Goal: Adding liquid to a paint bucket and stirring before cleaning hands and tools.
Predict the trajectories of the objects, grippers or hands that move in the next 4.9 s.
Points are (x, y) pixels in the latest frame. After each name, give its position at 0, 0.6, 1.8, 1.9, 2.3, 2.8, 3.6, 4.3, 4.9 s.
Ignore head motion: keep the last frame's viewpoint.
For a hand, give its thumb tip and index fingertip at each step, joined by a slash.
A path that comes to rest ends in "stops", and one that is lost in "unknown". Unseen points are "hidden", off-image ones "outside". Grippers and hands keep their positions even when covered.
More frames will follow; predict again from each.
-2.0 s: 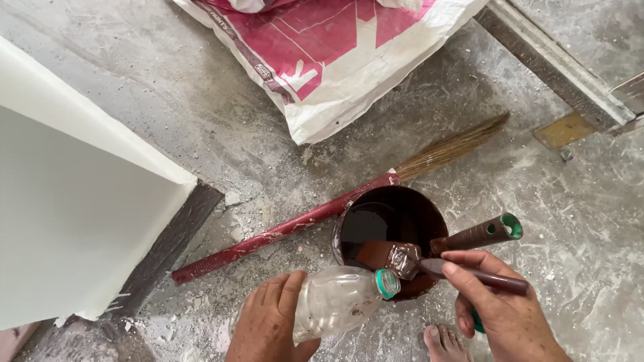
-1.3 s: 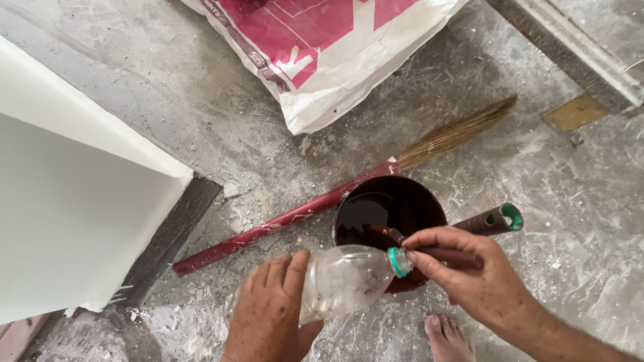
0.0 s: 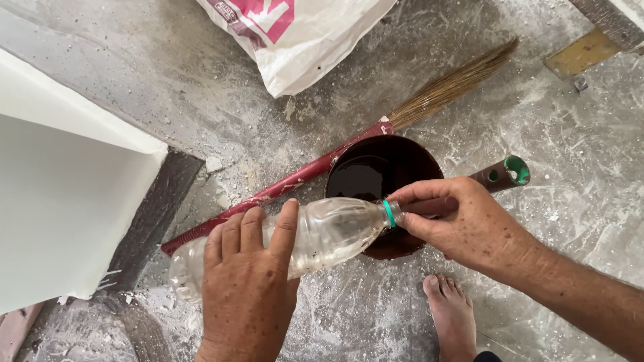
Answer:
clear plastic bottle: (288, 244) (291, 251) (275, 254) (280, 252) (276, 251) stops
brown-handled paintbrush: (421, 207) (422, 205) (446, 192) (448, 193) (417, 182) (400, 188) (387, 197) (381, 193) (374, 183)
left hand: (293, 275)/(289, 197) (296, 284)/(281, 205) (279, 291)/(266, 210) (283, 292)/(267, 211) (285, 291)/(263, 211) (276, 290)/(251, 215) (275, 292)/(250, 217) (277, 293)/(253, 218) (279, 291)/(255, 218)
right hand: (400, 218)/(394, 204) (411, 222)/(400, 208) (433, 204)/(423, 192) (434, 205)/(428, 193) (407, 194)/(403, 182) (401, 194)/(396, 185) (384, 203)/(377, 193) (376, 211)/(371, 200) (369, 194)/(364, 181)

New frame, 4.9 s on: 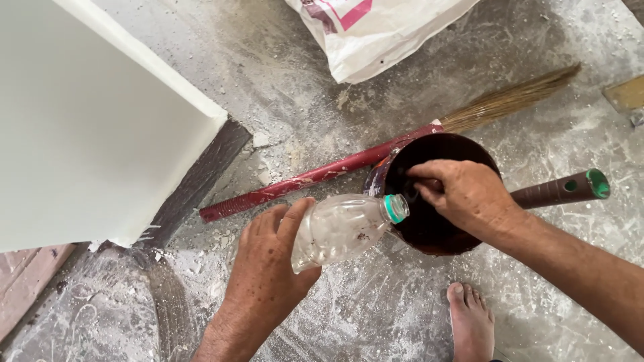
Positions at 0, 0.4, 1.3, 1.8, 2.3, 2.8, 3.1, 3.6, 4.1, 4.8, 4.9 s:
clear plastic bottle: (322, 232) (325, 233) (305, 229) (300, 223) (301, 224) (321, 218) (325, 219) (328, 221) (323, 214) (326, 218) (327, 218)
brown-handled paintbrush: (423, 185) (424, 186) (446, 192) (446, 191) (446, 190) (421, 194) (433, 211) (432, 209) (428, 205) (422, 184) (425, 189)
left hand: (318, 273)/(308, 198) (318, 273)/(309, 197) (309, 260)/(312, 188) (294, 247)/(313, 184) (294, 247)/(313, 183) (321, 258)/(309, 184) (323, 256)/(306, 188) (324, 260)/(308, 188) (326, 252)/(301, 185) stops
right hand: (418, 194)/(411, 181) (413, 199)/(407, 187) (436, 204)/(434, 189) (437, 204)/(435, 189) (438, 202)/(437, 188) (414, 206)/(407, 191) (432, 224)/(425, 213) (435, 218)/(428, 205) (423, 218)/(420, 205) (412, 192)/(407, 179) (418, 190)/(414, 179)

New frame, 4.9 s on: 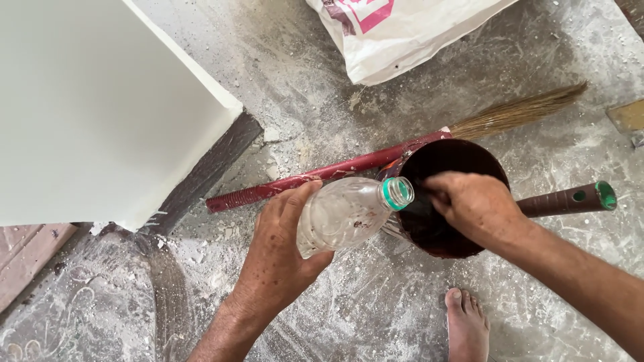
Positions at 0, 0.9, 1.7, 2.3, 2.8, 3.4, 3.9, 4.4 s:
clear plastic bottle: (337, 215) (340, 220) (339, 216) (339, 220) (341, 221) (340, 221) (341, 221) (341, 233)
brown-handled paintbrush: (433, 193) (449, 171) stops
green bottle cap: hidden hidden (516, 233) (517, 261) (496, 255) (483, 251) (480, 263) (479, 220)
left hand: (331, 253)/(314, 185) (333, 259)/(316, 186) (333, 256)/(318, 184) (334, 259)/(320, 185) (333, 262)/(318, 186) (334, 261)/(321, 187) (334, 261)/(322, 186) (334, 270)/(326, 196)
right hand: (427, 193)/(422, 182) (442, 167)/(450, 165) (483, 190)/(467, 211) (476, 241)/(508, 231) (459, 246)/(455, 226) (447, 230)/(437, 225) (457, 222)/(458, 251) (474, 239)/(466, 223)

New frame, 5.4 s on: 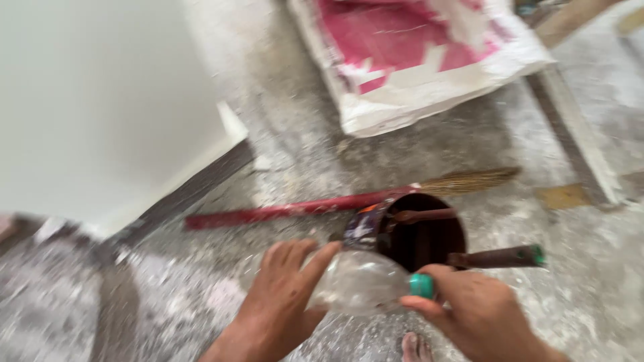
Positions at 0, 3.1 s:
clear plastic bottle: (337, 282) (600, 232)
brown-handled paintbrush: (423, 215) (452, 209)
right hand: (414, 305)/(424, 271) (432, 215)/(429, 207)

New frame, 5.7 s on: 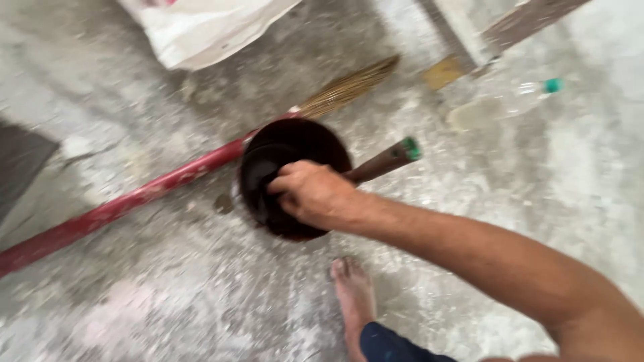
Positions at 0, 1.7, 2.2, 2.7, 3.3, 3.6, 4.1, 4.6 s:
brown-handled paintbrush: (277, 191) hidden hidden (260, 205) (289, 190) (276, 197) (272, 226) (260, 203)

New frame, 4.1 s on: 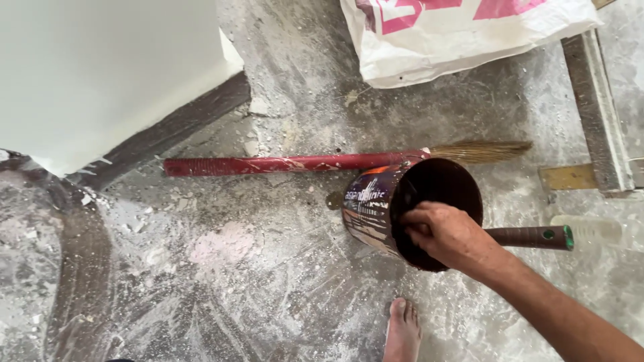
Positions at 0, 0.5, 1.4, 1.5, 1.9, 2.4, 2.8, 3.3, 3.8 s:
brown-handled paintbrush: (415, 225) (414, 202) (413, 226) (417, 216) (416, 218) (449, 187) (445, 176) (445, 175) (466, 175)
left hand: (397, 301)/(405, 297) (399, 300)/(402, 296) (400, 300)/(404, 296) (401, 299)/(403, 298) (400, 299)/(403, 298) (399, 296)/(401, 294) (401, 298)/(401, 294) (402, 313)/(405, 305) (401, 320)/(408, 312)
right hand: (412, 229)/(404, 214) (413, 216)/(410, 202) (408, 233)/(403, 220) (409, 230)/(402, 219) (415, 226)/(409, 209) (464, 190)/(457, 185) (444, 176)/(440, 172) (459, 177)/(450, 167) (521, 227)/(465, 242)

